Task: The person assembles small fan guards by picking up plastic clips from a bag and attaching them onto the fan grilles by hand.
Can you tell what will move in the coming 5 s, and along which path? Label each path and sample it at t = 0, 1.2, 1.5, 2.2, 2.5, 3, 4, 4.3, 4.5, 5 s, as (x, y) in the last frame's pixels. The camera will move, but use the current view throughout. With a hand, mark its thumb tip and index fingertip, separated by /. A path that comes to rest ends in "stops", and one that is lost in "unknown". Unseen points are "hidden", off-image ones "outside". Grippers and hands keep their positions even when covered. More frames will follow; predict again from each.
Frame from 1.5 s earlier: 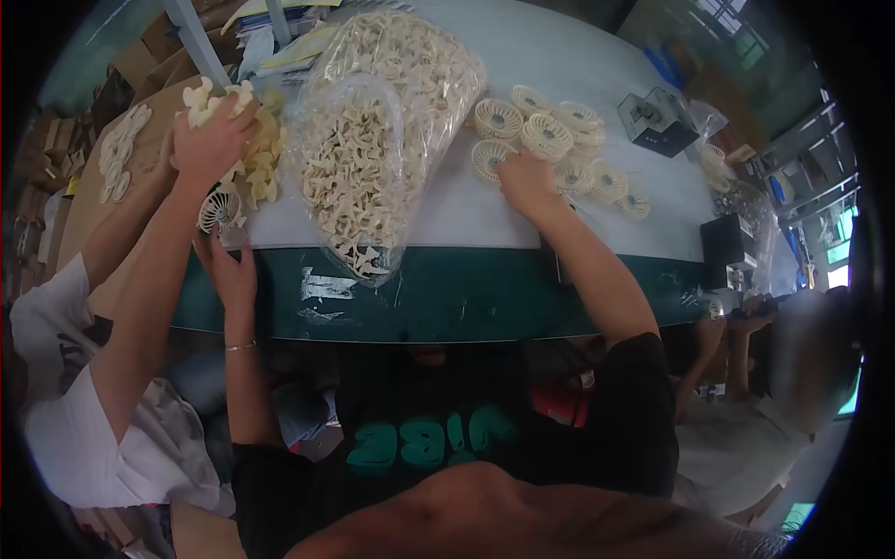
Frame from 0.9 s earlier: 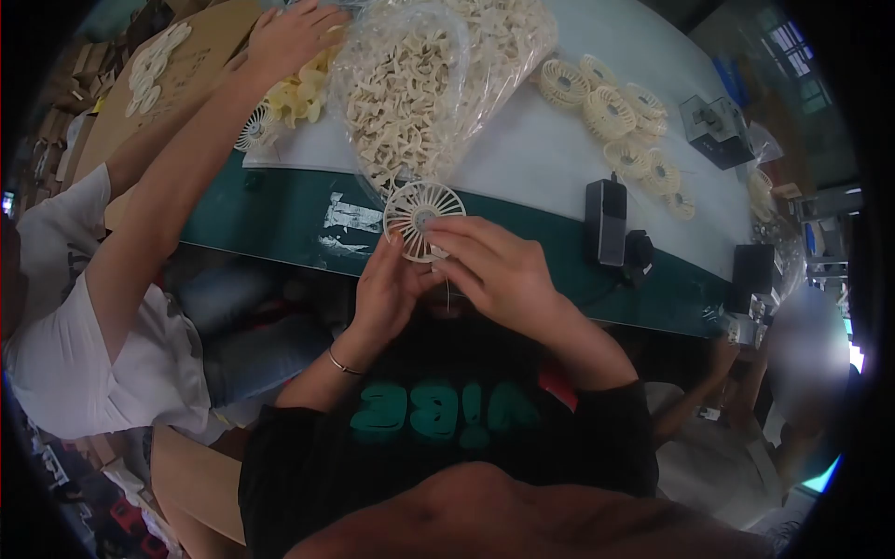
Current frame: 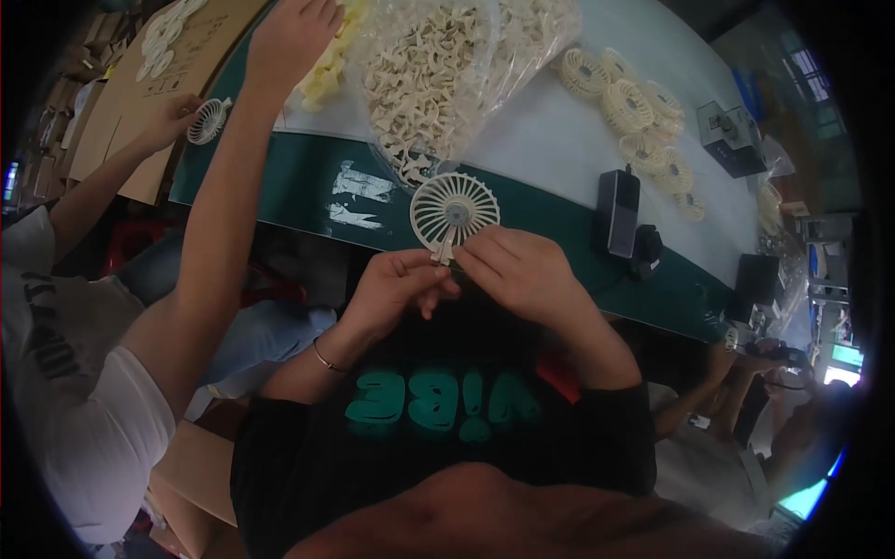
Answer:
cream round fan grille: (454, 214) (425, 222) (424, 206) (433, 204) (436, 207) (422, 229) (379, 224) (381, 223) (382, 226) (401, 240)
small cream plastic clip: hidden hidden hidden hidden hidden hidden (436, 191) (434, 198) (438, 205) (424, 294)
left hand: (441, 268)/(453, 268) (407, 273)/(394, 193) (397, 282)/(402, 214) (426, 280)/(432, 241) (428, 286)/(433, 242) (416, 278)/(416, 216) (383, 263)/(363, 255) (387, 263)/(367, 254) (388, 264)/(368, 258) (406, 279)/(383, 270)
right hand: (482, 276)/(461, 252) (461, 272)/(442, 262) (461, 265)/(442, 248) (470, 257)/(450, 247) (471, 259)/(452, 248) (457, 277)/(442, 269) (433, 181)/(429, 167) (437, 210)/(436, 198) (442, 208)/(439, 199) (429, 291)/(425, 282)

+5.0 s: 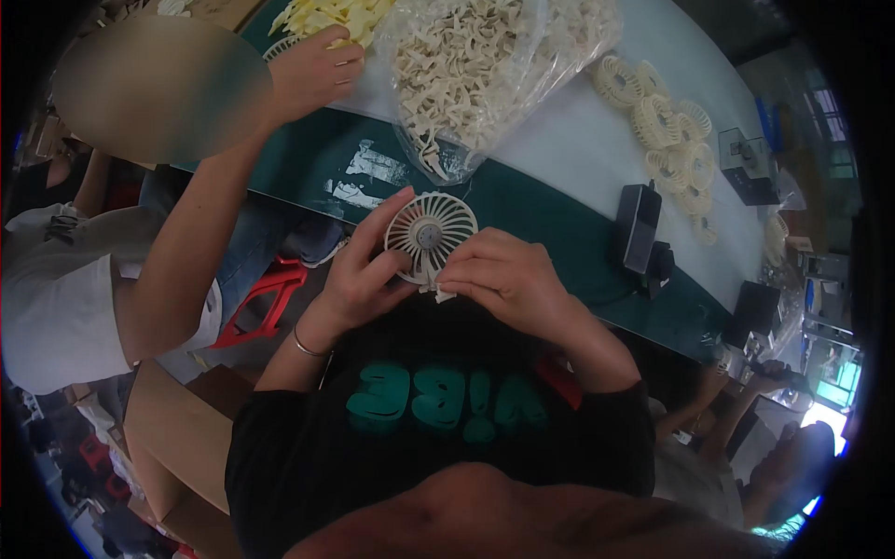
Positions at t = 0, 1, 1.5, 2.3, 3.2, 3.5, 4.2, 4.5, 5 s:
cream round fan grille: (431, 236) (437, 237) (438, 244) (456, 244) (268, 70) (262, 77) stops
cream round fan grille: (617, 81) (617, 81) (617, 81) (617, 81) (621, 76) (609, 108) (484, 226) (469, 230) (474, 226)
left hand: (423, 273)/(401, 262) (429, 274)/(406, 265) (436, 285)/(407, 271) (442, 286)/(420, 251) (282, 96)/(266, 78) (391, 176)/(391, 139) (427, 261)/(456, 213) (436, 271)/(450, 271) (445, 285)/(457, 279)
right hand: (448, 290)/(446, 280) (446, 288)/(445, 282) (445, 294)/(441, 286) (445, 287)/(441, 267) (605, 92)/(610, 87) (611, 130)/(611, 125) (496, 287)/(481, 261) (499, 284)/(482, 264) (507, 281)/(493, 263)

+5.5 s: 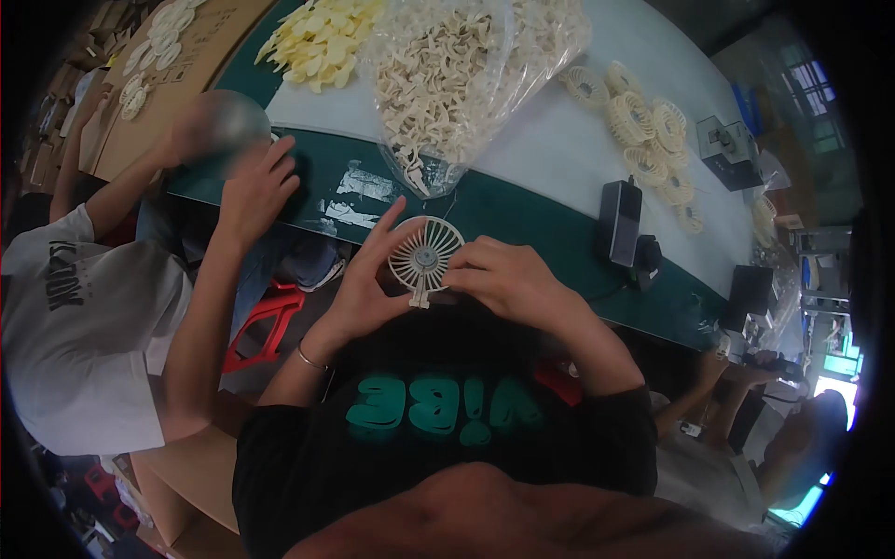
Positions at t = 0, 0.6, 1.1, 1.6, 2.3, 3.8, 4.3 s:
cream round fan grille: (427, 254) (384, 230) (384, 225) (390, 228) (406, 236) (377, 220) (372, 219)
small cream plastic clip: hidden (422, 187) (421, 181) (394, 260) hidden hidden hidden
left hand: (428, 292)/(416, 217) (394, 274)/(387, 260) (395, 267)/(386, 256) (405, 270)/(390, 259) (412, 294)/(403, 259) (386, 264)/(375, 256) (381, 266)/(370, 258)
right hand: (464, 289)/(449, 282) (434, 186)/(419, 178) (436, 191)/(426, 176) (416, 288)/(396, 276) (425, 287)/(397, 255) (451, 174)/(437, 161) (434, 196)/(425, 157)

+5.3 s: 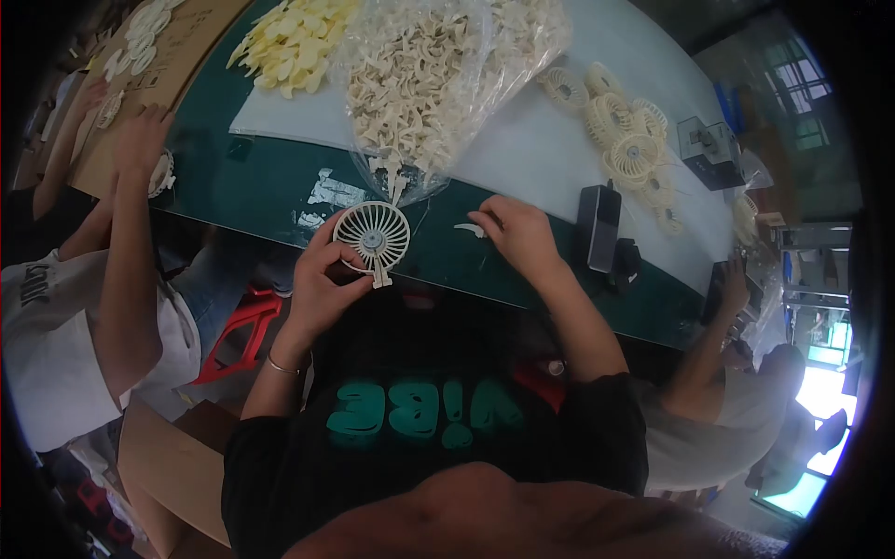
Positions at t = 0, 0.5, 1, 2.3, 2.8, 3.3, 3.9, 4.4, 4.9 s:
cream round fan grille: (371, 238) (376, 237) (388, 252) (395, 261) (398, 266) (392, 262) (402, 275) (403, 253) (240, 114)
small cream plastic clip: (471, 229) (470, 228) (429, 298) (426, 309) (418, 311) (406, 311) (410, 316) (396, 295) hidden
left hand: (368, 280)/(358, 269) (375, 280)/(363, 270) (391, 289)/(377, 285) (397, 300)/(379, 294) (397, 305)/(382, 300) (394, 303)/(376, 297) (401, 315)/(385, 293) (394, 307)/(383, 282) (258, 137)/(239, 124)
right hand: (475, 219)/(483, 214) (483, 238)/(475, 233) (430, 294)/(428, 284) (436, 306)/(430, 296) (433, 306)/(423, 299) (428, 307)/(414, 298) (414, 320)/(402, 305) (405, 299)/(396, 284) (591, 134)/(607, 94)

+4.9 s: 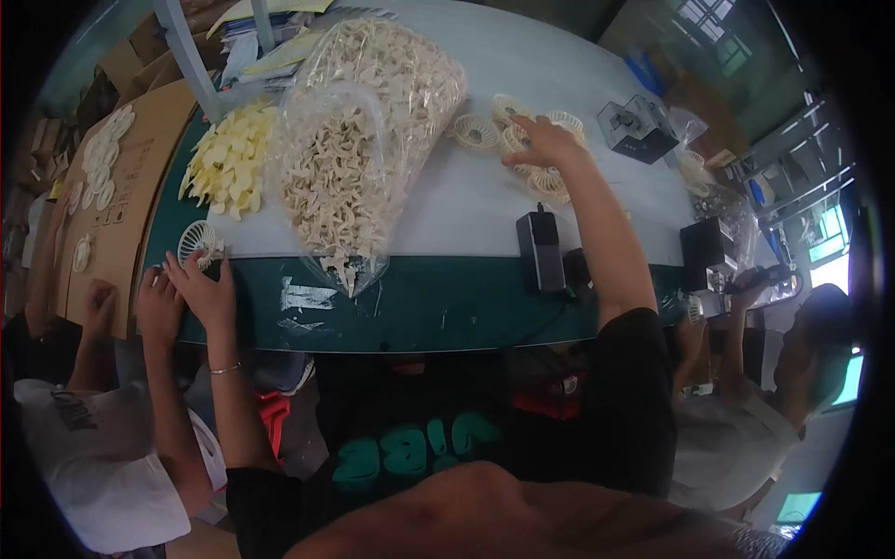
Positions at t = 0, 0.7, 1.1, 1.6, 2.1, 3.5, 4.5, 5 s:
cream round fan grille: (201, 245) (145, 284) hidden hidden hidden hidden hidden hidden
cream round fan grille: hidden (441, 237) (422, 282) (427, 303) (366, 319) (380, 308) (342, 353) (327, 342)
left hand: (223, 260)/(204, 252) (311, 312)/(298, 296) (391, 315)/(374, 290) (394, 305)/(363, 278) (359, 337)/(362, 319) (373, 368)/(380, 362) (359, 386)/(337, 368) (343, 373)/(313, 370)
right hand: (509, 166)/(513, 122) (454, 260)/(414, 217) (424, 315)/(412, 238) (437, 291)/(410, 278) (396, 370)/(382, 353) (421, 338)/(409, 334) (384, 366)/(368, 365) (360, 279)/(350, 274)

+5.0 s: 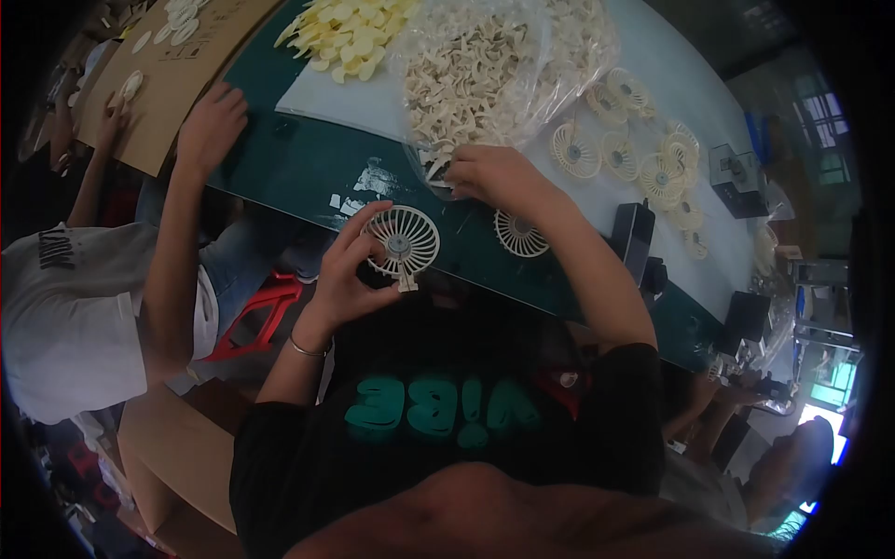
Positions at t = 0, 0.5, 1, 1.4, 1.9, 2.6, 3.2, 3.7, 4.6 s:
cream round fan grille: (401, 240) (409, 240) (424, 259) (428, 265) (432, 263) (440, 256) (464, 245) stops
small cream plastic clip: (438, 175) (444, 224) (450, 306) (450, 310) (438, 312) (443, 299) (442, 263) stops
left hand: (404, 279)/(375, 264) (410, 278)/(384, 263) (431, 297)/(405, 275) (433, 297)/(404, 284) (435, 304)/(406, 291) (433, 302)/(428, 275) (451, 301)/(430, 235) (443, 278)/(449, 266) (431, 267)/(437, 268)
right hand: (459, 189)/(450, 180) (456, 231)/(452, 223) (454, 304)/(447, 293) (455, 306)/(447, 297) (448, 310)/(443, 300) (455, 306)/(438, 283) (459, 283)/(451, 254) (466, 279)/(460, 248) (465, 277)/(452, 251)

